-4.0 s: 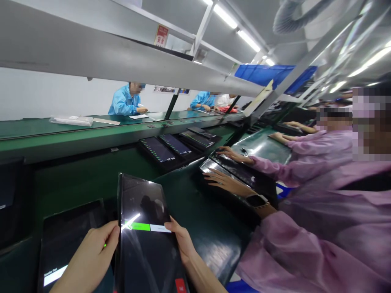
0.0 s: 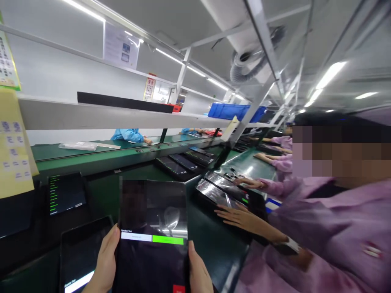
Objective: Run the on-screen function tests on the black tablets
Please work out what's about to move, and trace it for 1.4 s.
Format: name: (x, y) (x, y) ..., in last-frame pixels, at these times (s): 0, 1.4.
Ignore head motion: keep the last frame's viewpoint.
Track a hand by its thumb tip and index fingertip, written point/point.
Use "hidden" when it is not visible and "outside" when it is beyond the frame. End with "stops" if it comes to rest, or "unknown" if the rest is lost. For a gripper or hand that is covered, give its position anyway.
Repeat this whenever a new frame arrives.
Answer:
black tablet: (153, 240) (153, 252)
left hand: (116, 229)/(123, 224) outside
right hand: (183, 243)/(175, 241) (164, 244)/(161, 219)

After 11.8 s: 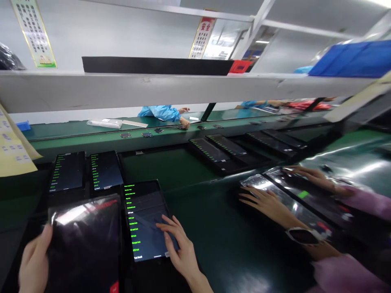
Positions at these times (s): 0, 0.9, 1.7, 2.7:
black tablet: (84, 251) (82, 191) stops
left hand: (54, 225)/(67, 224) (61, 278)/(51, 249) (69, 207)/(64, 197) unknown
right hand: (167, 235)/(160, 231) (166, 238)/(160, 234) (152, 207)/(146, 207) unknown

